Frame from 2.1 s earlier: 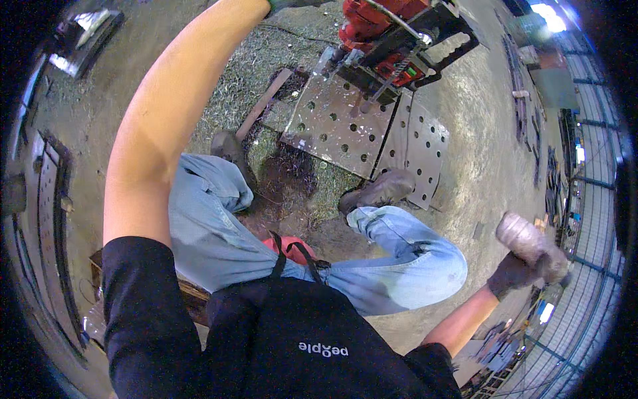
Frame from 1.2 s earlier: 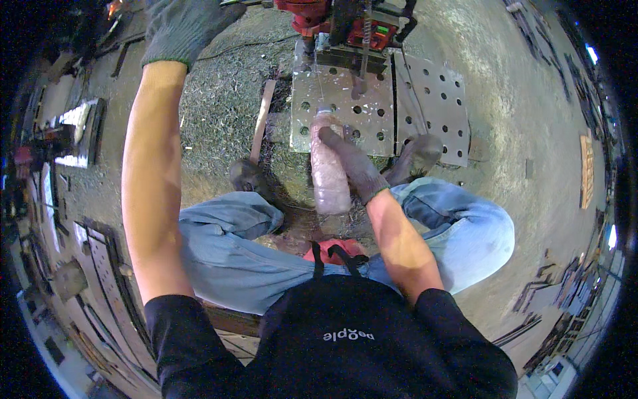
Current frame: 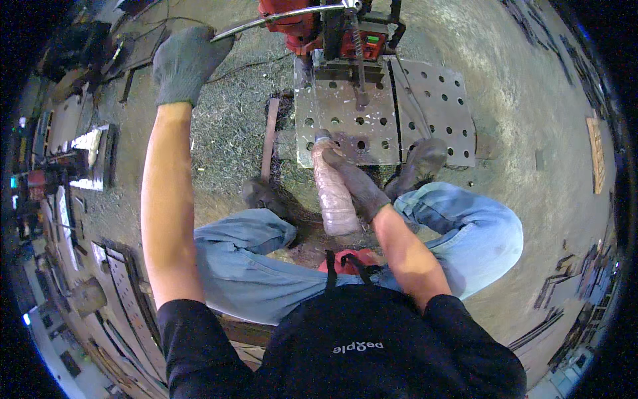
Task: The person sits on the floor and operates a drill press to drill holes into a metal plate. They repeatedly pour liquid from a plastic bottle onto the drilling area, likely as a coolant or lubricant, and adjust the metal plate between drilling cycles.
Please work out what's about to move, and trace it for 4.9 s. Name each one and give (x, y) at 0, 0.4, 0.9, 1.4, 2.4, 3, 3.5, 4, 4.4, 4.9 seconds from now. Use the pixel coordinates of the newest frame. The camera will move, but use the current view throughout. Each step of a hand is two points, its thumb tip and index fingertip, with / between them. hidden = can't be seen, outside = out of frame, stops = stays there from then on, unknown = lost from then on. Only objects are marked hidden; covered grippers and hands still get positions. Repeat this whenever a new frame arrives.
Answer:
plastic coolant bottle: (334, 185) (333, 182) (341, 184) (340, 184) (361, 181) (336, 183) (331, 191) (335, 190) (333, 189) (317, 186)
chrome drill feed handle: (284, 15) (341, 4) (322, 6) (343, 4) (278, 11) (313, 7) (359, 56) (227, 34) (229, 34) (233, 33)
left hand: (232, 38)/(206, 42) (231, 32)/(210, 39) (233, 34)/(211, 39) (233, 36)/(209, 43) (233, 25)/(226, 17) (227, 31)/(212, 32) (229, 34)/(205, 43) (227, 43)/(201, 44) (229, 41)/(202, 42) (227, 43)/(198, 46)
right hand: (326, 152)/(317, 160) (324, 156)/(324, 150) (337, 141)/(325, 157) (335, 141)/(322, 152) (354, 138)/(341, 151) (329, 162)/(337, 149) (322, 158)/(315, 161) (331, 148)/(319, 157) (325, 156)/(319, 158) (303, 185)/(311, 160)

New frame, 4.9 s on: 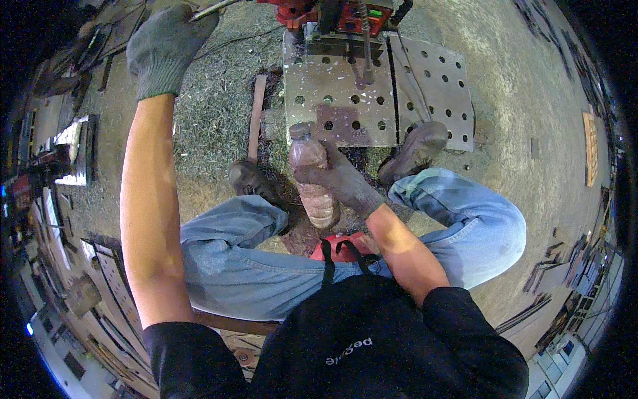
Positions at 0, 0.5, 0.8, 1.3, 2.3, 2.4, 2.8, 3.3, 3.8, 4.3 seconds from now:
plastic coolant bottle: (312, 175) (322, 178) (331, 183) (334, 167) (343, 187) (341, 187) (341, 187) (326, 181) (328, 181) (333, 187)
chrome drill feed handle: (217, 7) (221, 6) outside outside outside outside outside (256, 1) (240, 6) (229, 9)
left hand: (210, 19)/(178, 24) (213, 19)/(180, 25) (216, 22)/(189, 26) (238, 25)/(213, 32) (219, 21)/(199, 28) (217, 22)/(198, 29) (218, 20)/(202, 24) (222, 21)/(195, 25) stops
right hand: (297, 175)/(304, 146) (311, 151)/(309, 145) (326, 139)/(311, 142) (335, 147)/(334, 132) (337, 143)/(325, 155) (337, 141)/(325, 154) (338, 140)/(324, 151) (316, 166)/(325, 139) (313, 165)/(323, 138) (325, 149)/(316, 151)

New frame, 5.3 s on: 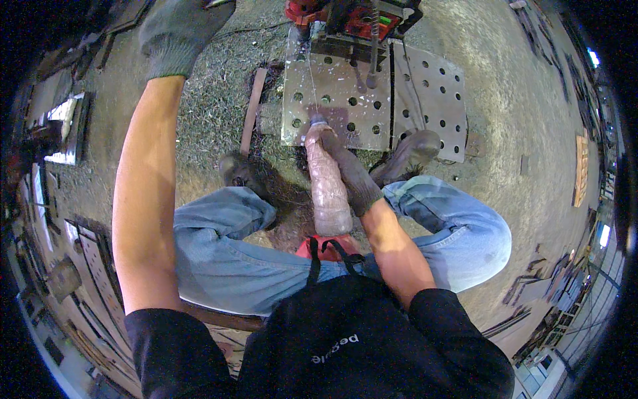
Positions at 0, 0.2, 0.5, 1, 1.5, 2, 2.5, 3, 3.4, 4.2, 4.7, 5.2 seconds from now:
plastic coolant bottle: (327, 180) (327, 179) (328, 179) (325, 179) (328, 177) (329, 177) (305, 171) (304, 161) (308, 158) (308, 159) (313, 157) (288, 173)
chrome drill feed handle: (219, 3) (375, 35) (375, 36) (370, 34) (364, 35) (250, 73) (275, 49) (262, 59) (262, 57) (266, 55) (285, 46) (350, 3)
left hand: outside/(200, 11) outside/(199, 10) (227, 1)/(198, 12) (220, 1)/(195, 13) outside outside/(214, 39) (206, 169)/(195, 165) (221, 159)/(205, 150) (224, 141)/(206, 132) (219, 88)/(198, 82) (214, 52)/(194, 48) (209, 1)/(188, 1)
right hand: (326, 134)/(309, 141) (328, 130)/(311, 136) (327, 131)/(310, 136) (327, 132)/(309, 134) (326, 130)/(309, 133) (326, 130)/(310, 137) (311, 113)/(287, 127) (299, 111)/(288, 118) (289, 107)/(289, 118) (295, 106)/(288, 115) (297, 110)/(293, 116) (276, 141)/(280, 133)

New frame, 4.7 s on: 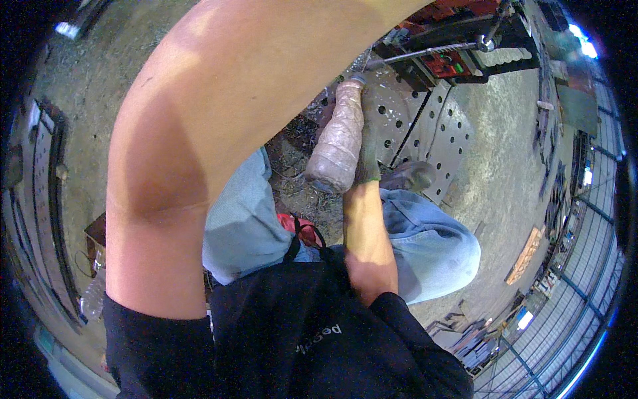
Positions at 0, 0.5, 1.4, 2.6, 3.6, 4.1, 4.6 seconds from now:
plastic coolant bottle: (339, 138) (315, 141) (334, 142) (327, 147) (325, 139) (337, 138) (335, 136)
chrome drill feed handle: (434, 51) (469, 51) (451, 71) (458, 21) (455, 70) stops
left hand: (378, 4)/outside outside outside outside outside outside outside
right hand: (352, 91)/(339, 93) (326, 106)/(323, 101) (363, 101)/(340, 103) (341, 110)/(327, 112) (359, 104)/(340, 102) stops

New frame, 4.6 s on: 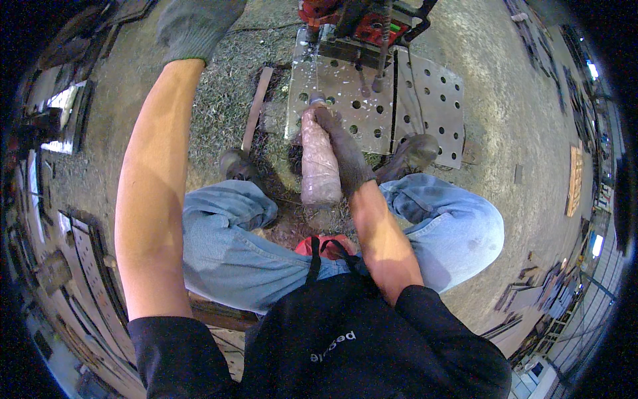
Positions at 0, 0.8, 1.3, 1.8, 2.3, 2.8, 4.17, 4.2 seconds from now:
plastic coolant bottle: (319, 154) (318, 137) stops
chrome drill feed handle: (385, 38) outside outside (388, 39) (384, 42) (390, 43) stops

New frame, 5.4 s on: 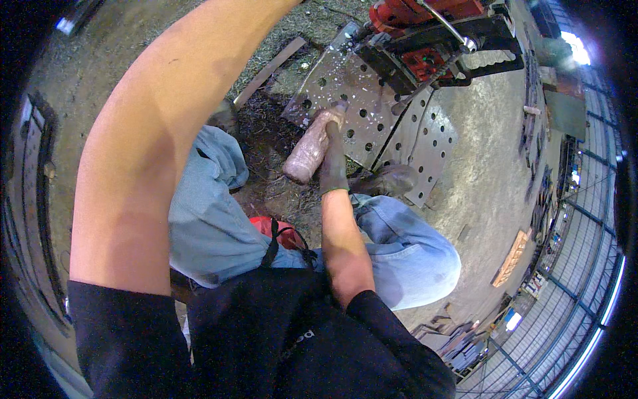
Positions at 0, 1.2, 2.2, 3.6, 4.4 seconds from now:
plastic coolant bottle: (314, 144) (324, 135) (325, 134) (323, 133) (301, 143)
chrome drill feed handle: (439, 17) (440, 20) (446, 24) (465, 44) (460, 40)
right hand: (331, 122)/(319, 120) (346, 103)/(331, 98) (350, 103)/(329, 99) (348, 104)/(326, 103) (292, 139)/(310, 127)

